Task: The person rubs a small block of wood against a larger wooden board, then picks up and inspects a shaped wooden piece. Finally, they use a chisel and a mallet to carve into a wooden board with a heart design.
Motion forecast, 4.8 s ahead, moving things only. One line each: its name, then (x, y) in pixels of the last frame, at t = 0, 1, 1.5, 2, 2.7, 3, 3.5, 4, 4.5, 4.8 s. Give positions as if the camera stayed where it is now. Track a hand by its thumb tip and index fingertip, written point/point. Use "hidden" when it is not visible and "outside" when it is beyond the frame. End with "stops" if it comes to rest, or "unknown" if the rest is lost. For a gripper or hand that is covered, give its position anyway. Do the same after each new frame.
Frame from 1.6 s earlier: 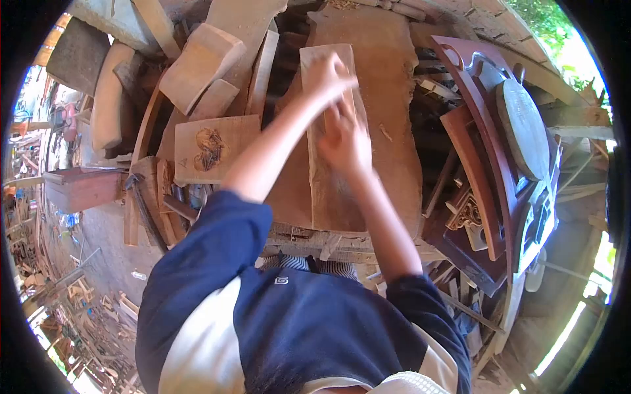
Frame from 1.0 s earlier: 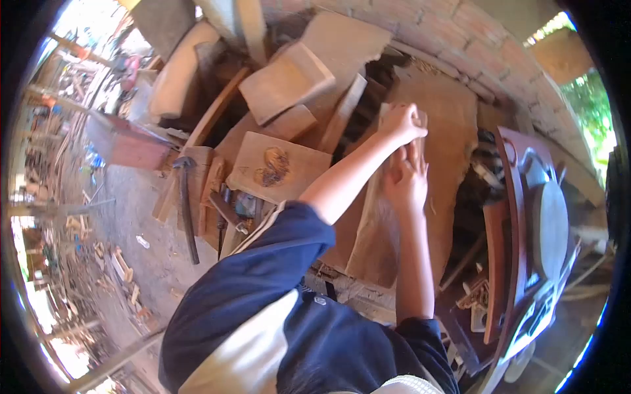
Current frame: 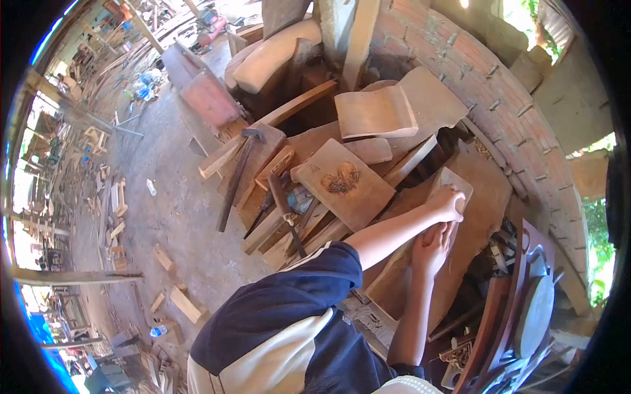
small wooden sanding block: (444, 223) (440, 225) (405, 286) (423, 258) (450, 207) (401, 296) (450, 206) (402, 293) (438, 234) (396, 296)
left hand: (460, 221)/(461, 200) (456, 223)/(457, 199) (425, 277)/(432, 253) (439, 250)/(443, 227) (464, 202)/(462, 182) (421, 285)/(429, 263) (465, 205)/(463, 187) (420, 286)/(429, 263) (455, 229)/(457, 205) (413, 288)/(426, 263)
right hand: (422, 239)/(445, 224) (425, 241)/(445, 226) (383, 302)/(407, 287) (401, 278)/(429, 261) (432, 222)/(452, 210) (375, 308)/(401, 297) (433, 224)/(460, 208) (371, 310)/(397, 300) (418, 251)/(438, 240) (368, 314)/(395, 300)

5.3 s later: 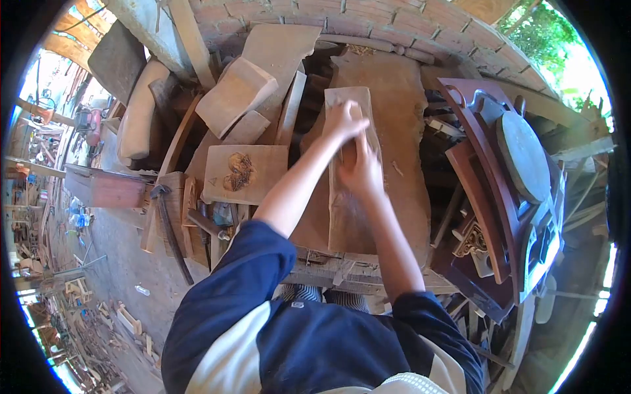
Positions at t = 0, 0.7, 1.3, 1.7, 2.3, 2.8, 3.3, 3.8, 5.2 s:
small wooden sanding block: (352, 138) (349, 110) (356, 162) (359, 172) (348, 93) (361, 213) (352, 109) (360, 174) (359, 197)
left hand: (366, 123)/(353, 106) (363, 94)/(352, 82) (369, 146)/(359, 127) (374, 156)/(368, 135) (353, 69)/(354, 70) (368, 206)/(360, 177) (363, 95)/(353, 79) (364, 159)/(363, 136) (368, 183)/(364, 162)
right hand: (341, 170)/(360, 135) (340, 127)/(350, 104) (344, 194)/(366, 155) (342, 205)/(365, 166) (334, 115)/(355, 85) (341, 252)/(351, 216) (329, 115)/(336, 99) (341, 205)/(345, 173) (339, 231)/(343, 200)

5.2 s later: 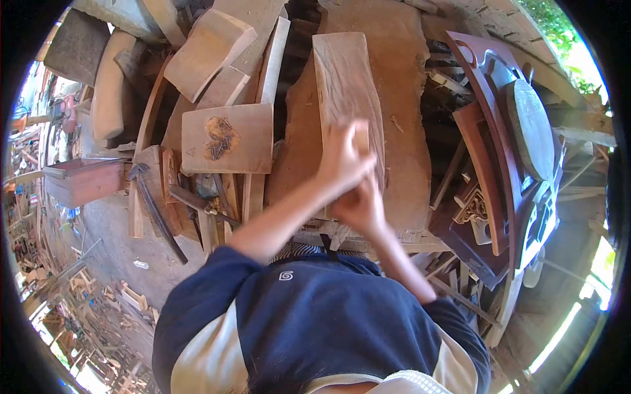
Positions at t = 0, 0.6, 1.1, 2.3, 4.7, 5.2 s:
small wooden sanding block: (358, 163) (348, 61) (355, 180) (343, 71) hidden (350, 169)
left hand: (368, 146)/(364, 122) (362, 29)/(353, 25) (364, 168)/(357, 146) (352, 45)/(340, 39) unknown
right hand: (336, 200)/(340, 166) (333, 66)/(339, 50) (335, 222)/(339, 186) (332, 78)/(336, 59) unknown

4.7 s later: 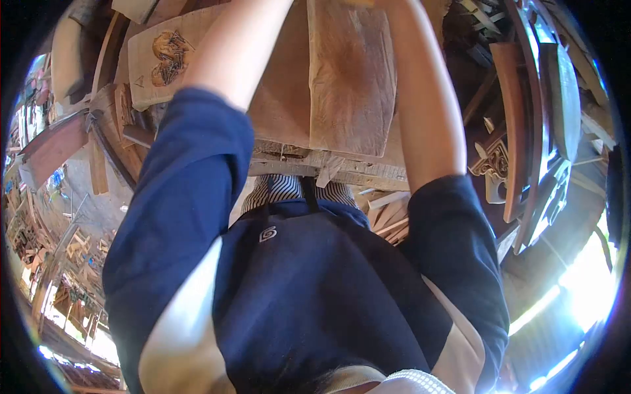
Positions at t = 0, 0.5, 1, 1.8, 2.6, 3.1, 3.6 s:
small wooden sanding block: hidden (352, 84) outside outside outside (370, 28) (362, 18)

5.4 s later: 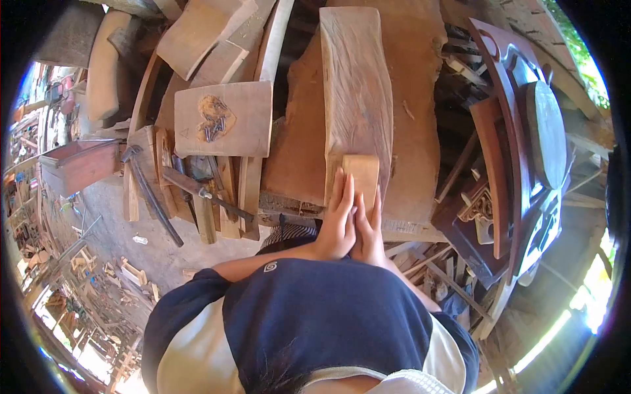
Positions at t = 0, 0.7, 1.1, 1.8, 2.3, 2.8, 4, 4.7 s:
small wooden sanding block: (360, 187) (363, 157) (347, 32) (361, 125) (357, 54) (350, 50) (353, 25) (348, 31)
left hand: (349, 196)/(349, 164) (353, 177)/(346, 141) (346, 28)/(331, 6) (352, 145)/(346, 106) (350, 65)/(331, 43) (345, 60)/(328, 43) (351, 40)/(332, 16) (340, 28)/(321, 4)
right hand: (352, 212)/(361, 182) (363, 179)/(371, 156) (353, 39)/(340, 18) (361, 160)/(361, 133) (363, 81)/(359, 56) (359, 71)/(354, 52) (362, 51)/(355, 29) (349, 28)/(342, 18)

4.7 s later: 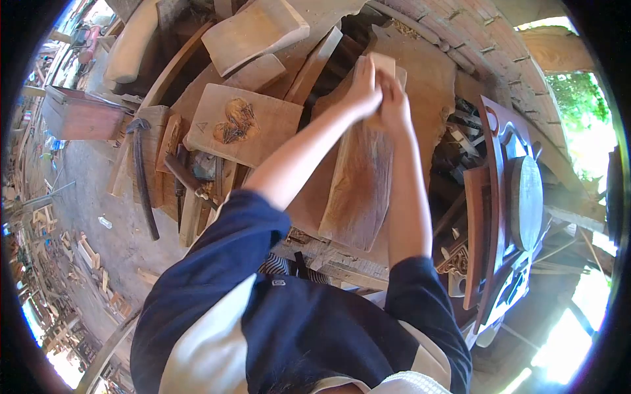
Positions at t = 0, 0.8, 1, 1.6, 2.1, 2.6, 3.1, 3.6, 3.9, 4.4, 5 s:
small wooden sanding block: (382, 84) (373, 144) (380, 75) (373, 209) (381, 207) (373, 225) (365, 214) (363, 207) (357, 206) (360, 211) (401, 271)
curved shaped wooden piece with red-marked edge: (254, 35) (254, 35) (254, 35) (254, 35) (254, 35) (254, 35) (254, 35) (254, 34) (246, 22) (153, 85) (353, 330)
left hand: (375, 79)/(366, 53) (357, 168)/(359, 128) (376, 66)/(369, 44) (349, 222)/(351, 192) (348, 226)/(340, 203) (321, 235)/(323, 224) (197, 59)/(199, 63) (226, 30)/(220, 43) (217, 12)/(205, 14) (158, 129)/(85, 90) (282, 334)/(265, 338)
right hand: (383, 82)/(379, 71) (373, 175)/(368, 150) (383, 70)/(379, 60) (365, 239)/(376, 213) (367, 224)/(378, 203) (362, 224)/(377, 204) (339, 236)/(369, 212) (345, 233)/(369, 211) (342, 232)/(366, 208) (338, 237)/(367, 210) (362, 318)/(424, 288)

